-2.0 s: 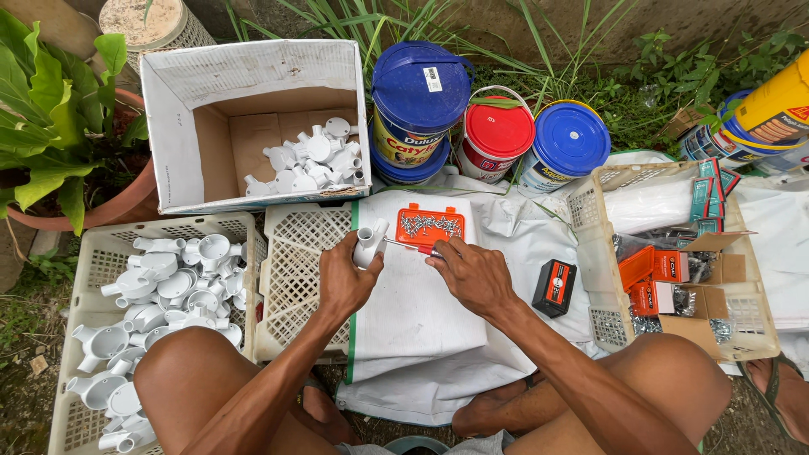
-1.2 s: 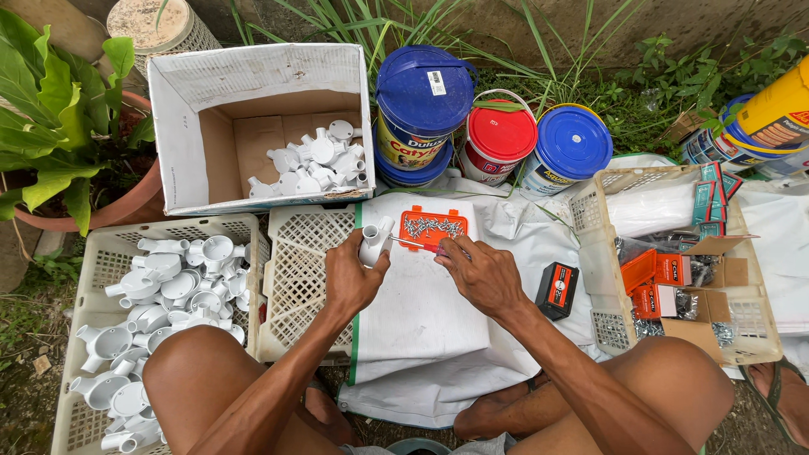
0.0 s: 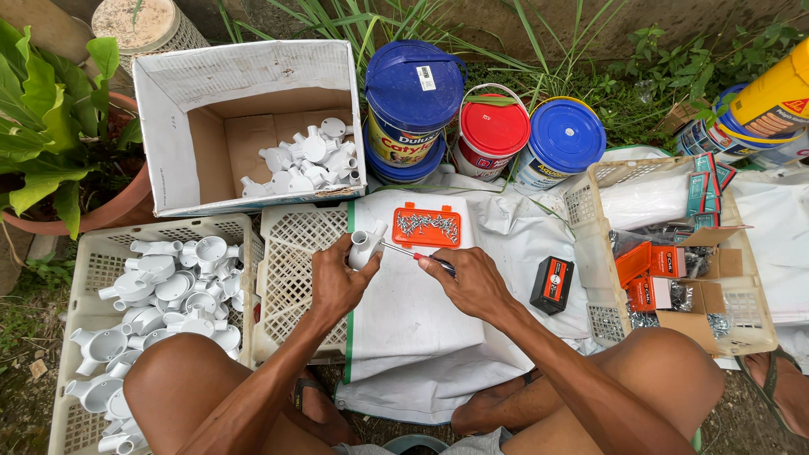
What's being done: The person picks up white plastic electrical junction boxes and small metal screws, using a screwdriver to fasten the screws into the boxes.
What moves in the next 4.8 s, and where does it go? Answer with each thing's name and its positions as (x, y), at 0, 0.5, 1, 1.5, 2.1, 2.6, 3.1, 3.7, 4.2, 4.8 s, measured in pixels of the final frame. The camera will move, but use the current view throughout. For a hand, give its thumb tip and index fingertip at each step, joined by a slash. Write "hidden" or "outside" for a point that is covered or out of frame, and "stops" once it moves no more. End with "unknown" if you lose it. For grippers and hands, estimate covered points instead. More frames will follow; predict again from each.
red-handled screwdriver: (421, 258) (425, 252) (419, 254) (415, 253) (414, 261) (445, 246) (426, 287) (416, 292) (423, 279) (437, 283)
white junction box with lid: (365, 245) (370, 244) (369, 249) (365, 244) (367, 254) (322, 194) (302, 151) stops
left hand: (378, 256)/(365, 243) (381, 254)/(367, 243) (377, 258)/(363, 244) (373, 255)/(360, 239) (374, 264)/(360, 249) (329, 204)/(304, 185) (310, 155)/(291, 159) (292, 161)/(281, 146) (163, 223)/(172, 229) (198, 344)/(189, 322)
right hand: (422, 258)/(431, 271) (429, 263)/(435, 247) (421, 258)/(430, 257) (417, 261)/(426, 256) (415, 264)/(434, 279) (445, 259)/(461, 265) (427, 297)/(446, 294) (420, 303)/(440, 301) (427, 282)/(447, 291) (440, 291)/(455, 291)

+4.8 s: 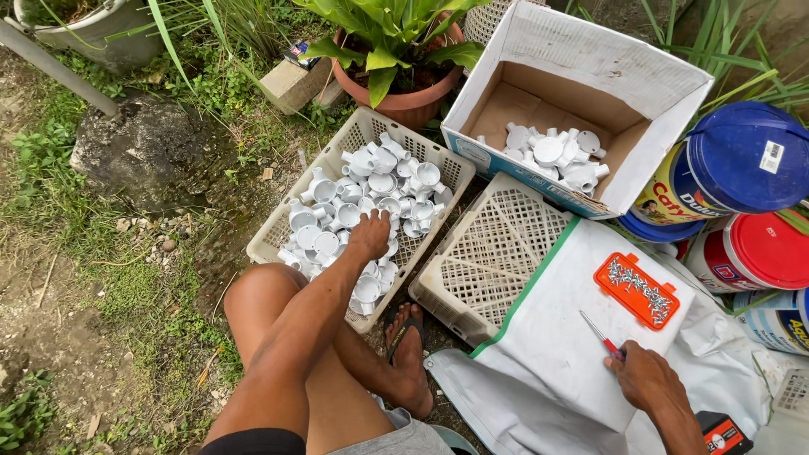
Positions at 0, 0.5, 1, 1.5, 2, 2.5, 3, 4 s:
white three-way junction box: hidden hidden hidden hidden (549, 268) (564, 292) stops
left hand: (379, 239)/(383, 220) (375, 237)/(374, 221) (383, 268)/(386, 250) (399, 218)/(388, 206) (547, 301)/(558, 278) (561, 308)/(567, 275) (390, 219)/(399, 215) (359, 280)/(371, 254)

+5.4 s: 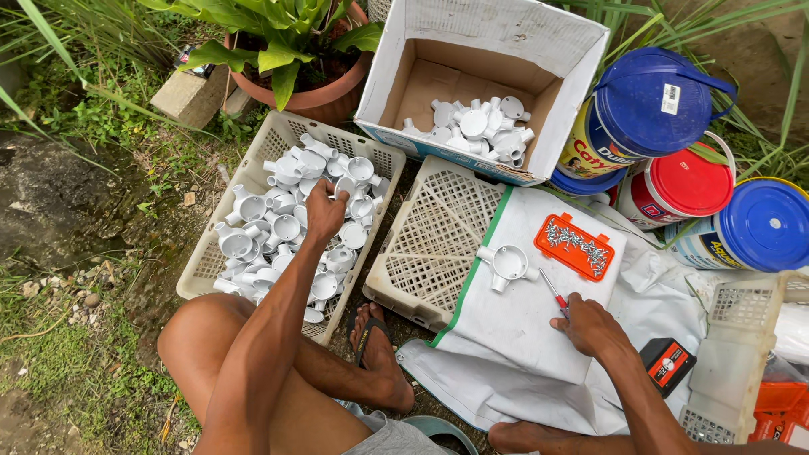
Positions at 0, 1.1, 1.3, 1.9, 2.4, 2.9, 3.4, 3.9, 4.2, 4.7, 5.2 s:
red-handled screwdriver: (561, 302) (567, 305) (569, 305) (568, 304) (568, 304) (568, 304) (568, 304) (571, 302) (601, 283) stops
white three-way junction box: (508, 263) (508, 263) (510, 269) (510, 264) (514, 264) (515, 265) (514, 265) (518, 261) (540, 261) (546, 274) (545, 268)
round white junction box lid: (341, 188) (523, 269) (524, 270) (524, 264) (529, 264) (530, 264) (527, 264) (532, 260) (557, 260) (564, 274) (561, 267)
left hand: (344, 195)/(341, 195) (537, 271)/(548, 256) (516, 297)/(536, 252) (506, 281)/(526, 247) (514, 281)/(534, 248) (514, 281)/(533, 248) (514, 281)/(531, 248) (522, 283)/(538, 244) (543, 285)/(562, 242) (547, 297)/(577, 257) (569, 275)/(554, 245)
right hand: (560, 322)/(573, 307) (570, 323)/(578, 309) (571, 323)/(580, 311) (572, 322)/(580, 310) (571, 322)/(580, 309) (571, 322)/(579, 310) (571, 322)/(579, 310) (575, 317)/(581, 310) (586, 281)/(572, 281) (578, 274)/(575, 286) (577, 271)/(574, 283)

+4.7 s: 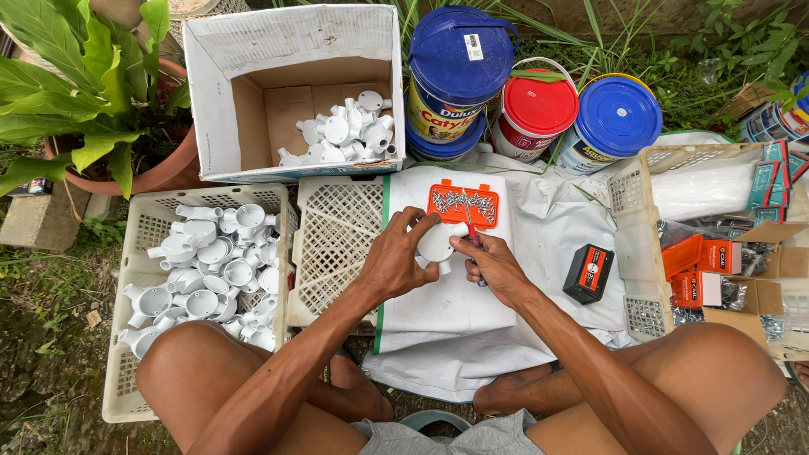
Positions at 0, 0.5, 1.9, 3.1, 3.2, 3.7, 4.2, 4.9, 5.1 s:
red-handled screwdriver: (473, 234) (472, 231) (485, 210) (481, 208) (483, 206) (483, 204) (483, 205) (493, 212) (489, 213)
white three-way junction box: (437, 244) (435, 239) (407, 238) (413, 240) (413, 240) (411, 239) (415, 237) (430, 229) (430, 227)
round white junction box lid: (436, 241) (433, 236) (406, 235) (411, 238) (411, 238) (409, 237) (413, 234) (429, 226) (428, 225)
left hand: (431, 269)/(440, 222) (437, 241)/(424, 218) (412, 238)/(405, 234) (419, 241)/(414, 237) (419, 241)/(414, 238) (418, 240)/(413, 236) (421, 239)/(416, 235) (436, 229)/(430, 225) (438, 227)/(432, 222)
right hand: (449, 236)/(455, 247) (450, 233)/(455, 244) (485, 219)/(487, 210) (487, 216)/(481, 203) (488, 216)/(483, 203) (490, 212)/(486, 202) (487, 217)/(484, 206) (473, 217)/(475, 230) (465, 227)/(473, 229)

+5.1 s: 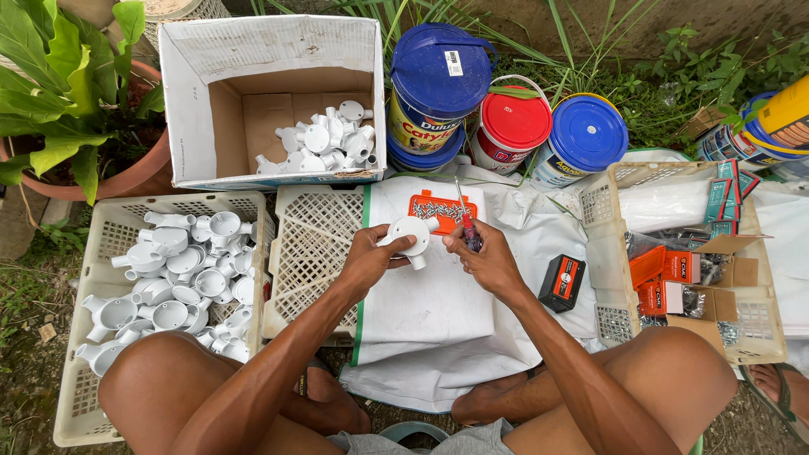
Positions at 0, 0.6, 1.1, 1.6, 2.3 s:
red-handled screwdriver: (468, 224) (452, 232) (436, 238) (441, 236) (442, 234)
left hand: (418, 238)/(412, 232) (421, 245)/(416, 239) (425, 251)/(418, 237) stops
right hand: (444, 238)/(452, 240) (426, 251)/(433, 240) (422, 260)/(430, 246) (423, 260)/(439, 238) (421, 265)/(442, 229)

